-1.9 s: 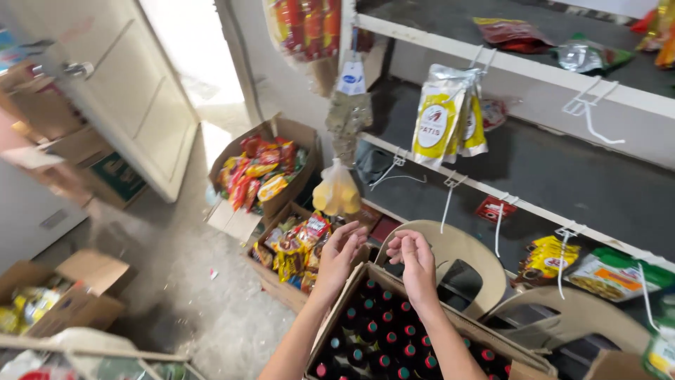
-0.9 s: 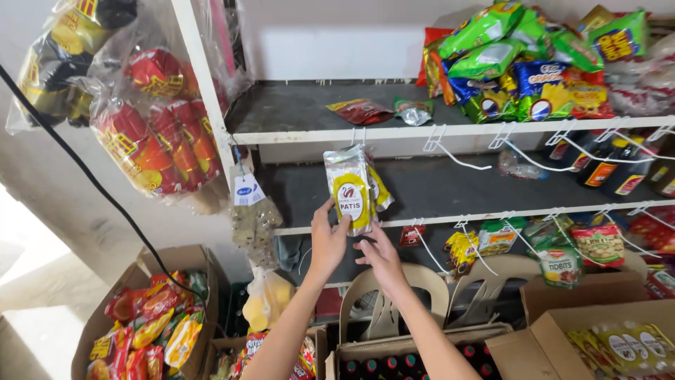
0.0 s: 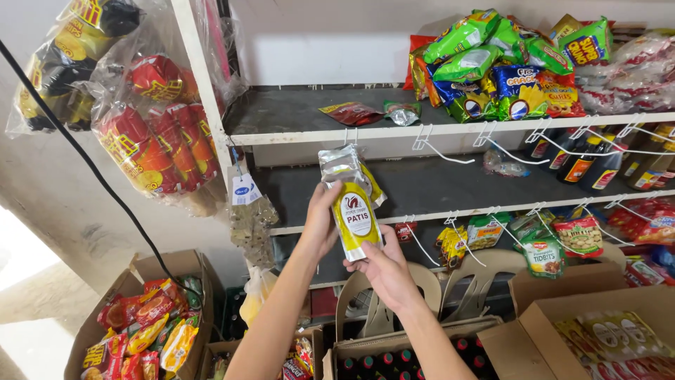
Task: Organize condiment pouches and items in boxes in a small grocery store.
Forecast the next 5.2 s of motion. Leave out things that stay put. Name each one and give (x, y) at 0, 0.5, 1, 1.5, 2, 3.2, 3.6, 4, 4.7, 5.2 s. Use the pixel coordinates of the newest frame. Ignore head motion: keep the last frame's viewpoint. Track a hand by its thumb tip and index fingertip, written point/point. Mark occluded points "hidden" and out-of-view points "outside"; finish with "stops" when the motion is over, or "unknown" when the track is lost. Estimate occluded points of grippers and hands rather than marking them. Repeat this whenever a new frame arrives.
yellow Patis fish sauce pouch: (356, 216) (356, 225) (377, 269) (480, 292) (631, 356) outside outside (624, 367) (591, 345) (584, 336)
left hand: (337, 182)/(343, 175) (332, 178)/(359, 174) (358, 226)/(384, 222) (471, 290)/(482, 272) (642, 345)/(605, 303) outside (633, 356)/(637, 371) (618, 328)/(615, 339) (620, 349)/(587, 316) (615, 342)/(599, 321)
right hand: (367, 242)/(365, 230) (360, 259)/(365, 238) (369, 299)/(365, 282) (510, 326)/(514, 288) outside outside (672, 372)/(664, 371) (652, 354)/(645, 348) (621, 348)/(609, 324) (624, 337)/(612, 316)

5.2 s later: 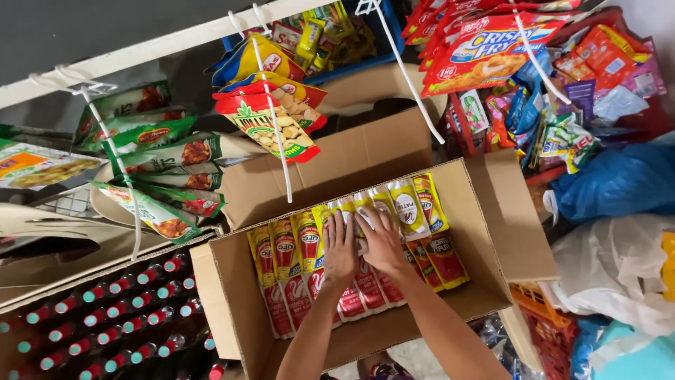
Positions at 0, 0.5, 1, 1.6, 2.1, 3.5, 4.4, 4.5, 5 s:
left hand: (356, 241)/(348, 214) (359, 234)/(334, 213) (349, 257)/(322, 233) (164, 369)/(179, 324) outside outside outside outside outside
right hand: (360, 242)/(357, 214) (360, 241)/(363, 209) (357, 257)/(361, 228) (276, 311)/(265, 281) outside outside outside outside outside

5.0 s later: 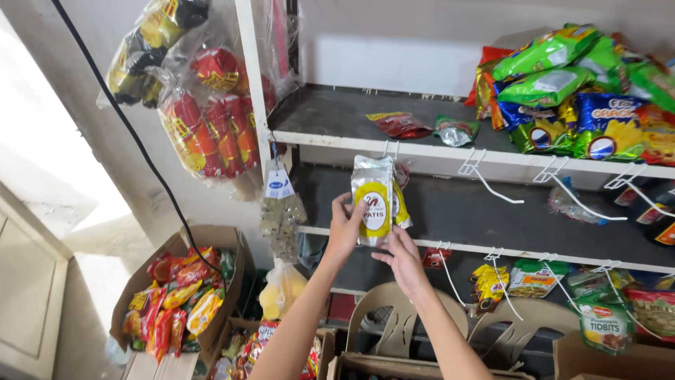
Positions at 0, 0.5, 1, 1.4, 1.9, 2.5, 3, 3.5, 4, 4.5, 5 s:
yellow Patis fish sauce pouch: (372, 207) (368, 213) (365, 229) (363, 238) (364, 249) (484, 367) outside outside outside outside outside
left hand: (363, 203)/(351, 195) (347, 181)/(367, 182) (345, 188)/(370, 185) (342, 196)/(368, 194) (337, 208)/(362, 196) (431, 328)/(463, 342) outside outside outside outside outside
right hand: (392, 234)/(384, 228) (371, 239)/(369, 221) (368, 255)/(362, 241) (366, 266)/(361, 247) (361, 283)/(363, 256) (536, 349)/(528, 347) outside outside outside outside outside

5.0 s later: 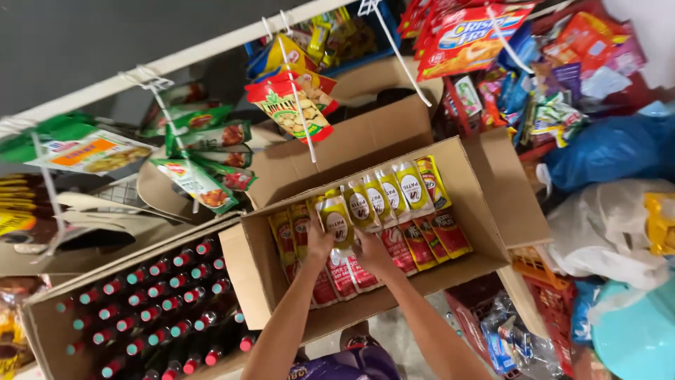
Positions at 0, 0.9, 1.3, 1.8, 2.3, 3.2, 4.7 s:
yellow Patis fish sauce pouch: (335, 224) (331, 210) (337, 209) stops
left hand: (335, 231)/(315, 201) (345, 235)/(331, 204) (350, 237)/(336, 203) (348, 248)/(324, 215) (275, 280)/(275, 283) outside unknown
right hand: (353, 246)/(349, 225) (361, 229)/(356, 209) (350, 229)/(350, 201) (354, 244)/(353, 218) (294, 271)/(290, 266) outside outside

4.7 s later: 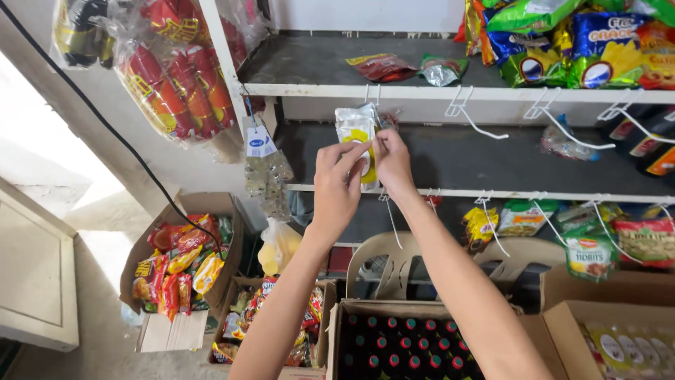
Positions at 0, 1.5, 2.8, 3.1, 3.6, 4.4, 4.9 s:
yellow Patis fish sauce pouch: (358, 146) (387, 245) outside outside outside (600, 359) (598, 345)
left hand: (362, 163)/(368, 142) (375, 207)/(385, 209) outside outside (631, 353)/outside (624, 367)/(597, 333) (628, 367)/(605, 328)
right hand: (374, 138)/(372, 139) (392, 276)/(390, 254) outside outside outside/(656, 378) (636, 374)/(619, 344) (633, 362)/(620, 335)

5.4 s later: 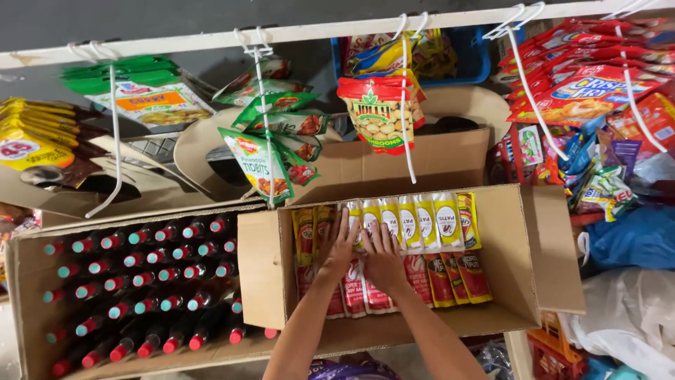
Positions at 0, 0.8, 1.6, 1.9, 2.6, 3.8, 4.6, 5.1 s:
left hand: (357, 254)/(358, 218) (331, 257)/(334, 245) (103, 303)/(109, 290) (37, 306)/(47, 290) outside/(23, 338) outside unknown
right hand: (361, 258)/(365, 229) (354, 258)/(353, 251) (137, 294)/(138, 286) (90, 297)/(96, 288) (60, 335)/(69, 317) outside outside outside

